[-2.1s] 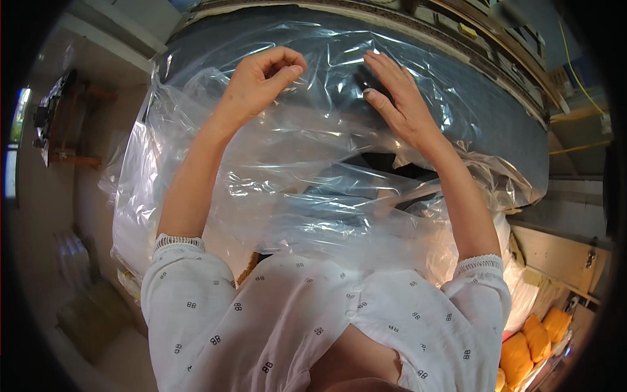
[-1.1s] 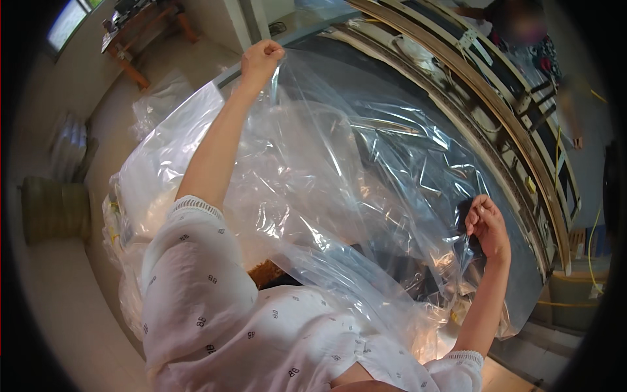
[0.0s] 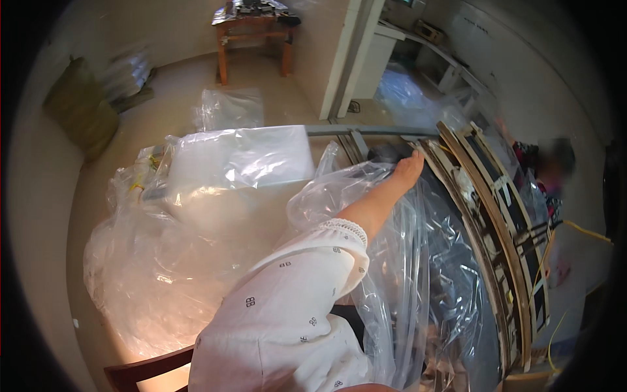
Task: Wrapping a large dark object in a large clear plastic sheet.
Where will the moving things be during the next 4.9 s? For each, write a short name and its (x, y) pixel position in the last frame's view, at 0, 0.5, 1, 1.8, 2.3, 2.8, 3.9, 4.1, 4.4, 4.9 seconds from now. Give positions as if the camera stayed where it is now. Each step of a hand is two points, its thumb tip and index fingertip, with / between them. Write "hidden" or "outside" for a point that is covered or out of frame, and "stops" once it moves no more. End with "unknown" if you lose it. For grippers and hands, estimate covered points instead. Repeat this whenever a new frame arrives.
large clear plastic sheet: (402, 265) (399, 278) (402, 286) (424, 329) (421, 329) (450, 304) (419, 281) (424, 284) (443, 309) (442, 337)
left hand: (415, 163)/(416, 158) (409, 165)/(413, 158) (389, 149)/(391, 144) (360, 110)/(359, 105) (331, 84)/(330, 82) (410, 106)/(408, 106) (425, 149)/(424, 151) (415, 135)/(415, 139) (416, 147)/(411, 145) (431, 167)/(432, 160)

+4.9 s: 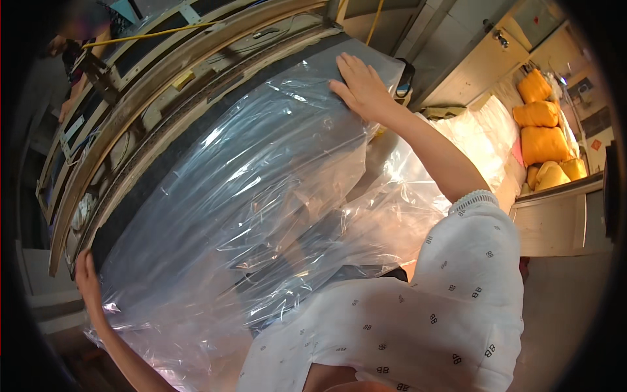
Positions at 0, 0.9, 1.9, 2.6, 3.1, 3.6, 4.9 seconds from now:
large clear plastic sheet: (255, 201) (286, 221) (227, 213) (221, 204) (227, 211) (217, 238) (190, 286)
left hand: (82, 272)/(77, 268) (148, 370)/(143, 370) (80, 248)/(80, 246) (77, 257)/(78, 255) (80, 282)/(78, 279) (164, 146)/(160, 143) outside/(132, 389)
right hand: (332, 83)/(338, 58) (323, 73)/(317, 60) (301, 35)/(305, 35) (319, 19)/(323, 24) (319, 58)/(323, 55) (289, 117)/(270, 91) (244, 316)/(223, 303)

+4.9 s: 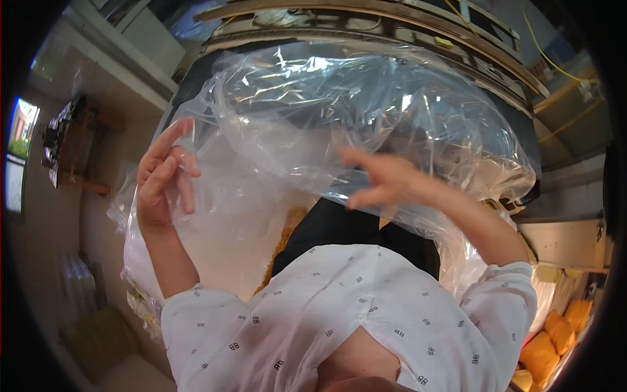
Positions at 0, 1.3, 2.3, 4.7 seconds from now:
large clear plastic sheet: (353, 132) (466, 168) (488, 176) (434, 161)
left hand: (172, 160)/(187, 123) (448, 180)/(444, 126) (476, 184)/(481, 160) (179, 80)/(176, 81)
right hand: (362, 191)/(353, 169) (472, 197)/(474, 172) (482, 185)/(491, 176) (548, 171)/(552, 160)

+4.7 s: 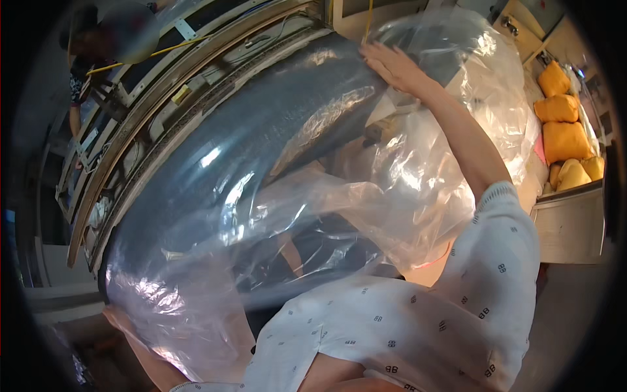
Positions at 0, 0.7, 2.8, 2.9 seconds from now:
large clear plastic sheet: (274, 191) (235, 234) (221, 207) (227, 200)
left hand: (107, 306)/(107, 307) (104, 265)/(105, 267) (102, 258)/(103, 259) (97, 273)/(98, 274)
right hand: (384, 55)/(377, 39) (356, 36)/(363, 27) (336, 206)/(334, 190) (375, 178)/(372, 163)

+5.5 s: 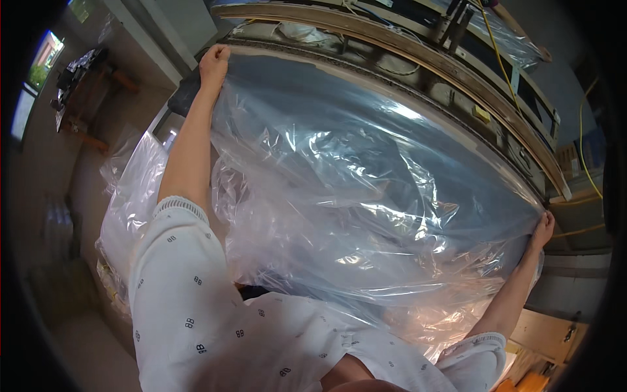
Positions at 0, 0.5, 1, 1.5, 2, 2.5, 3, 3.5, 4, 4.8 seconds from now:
large clear plastic sheet: (358, 196) (360, 186) (352, 170) (350, 169) (337, 175) (333, 181) (394, 221) (436, 280) (392, 266) (421, 301)
left hand: (229, 49)/(227, 49) (246, 38)/(243, 38) (209, 40)/(214, 42) (219, 30)/(226, 36) (195, 53)/(201, 64) (171, 66)/(183, 60) (144, 35)/(148, 30) (496, 198)/(504, 172) (313, 121)/(310, 118) (234, 52)/(231, 51)
right hand: (545, 213)/(546, 212) (549, 206)/(549, 206) (558, 211)/(555, 207) (547, 225)/(544, 226) (548, 250)/(544, 253) (543, 250)/(541, 250) (529, 234)/(526, 241) (532, 272)/(527, 273) (470, 307)/(473, 305) (529, 362)/(527, 360)

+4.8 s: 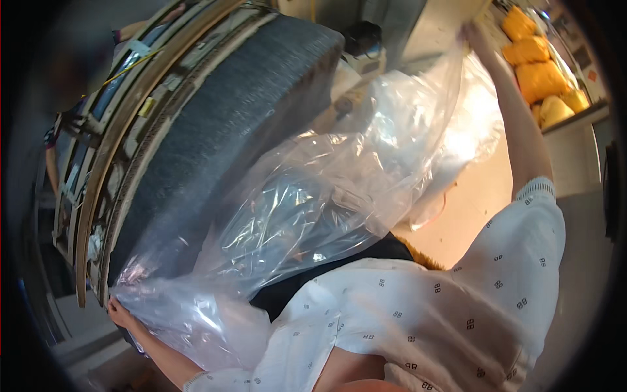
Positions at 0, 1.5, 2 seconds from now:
large clear plastic sheet: (299, 206) (201, 276) (188, 269)
right hand: (463, 29)/(461, 32) (252, 298)/(245, 297) (183, 275)/(169, 225)

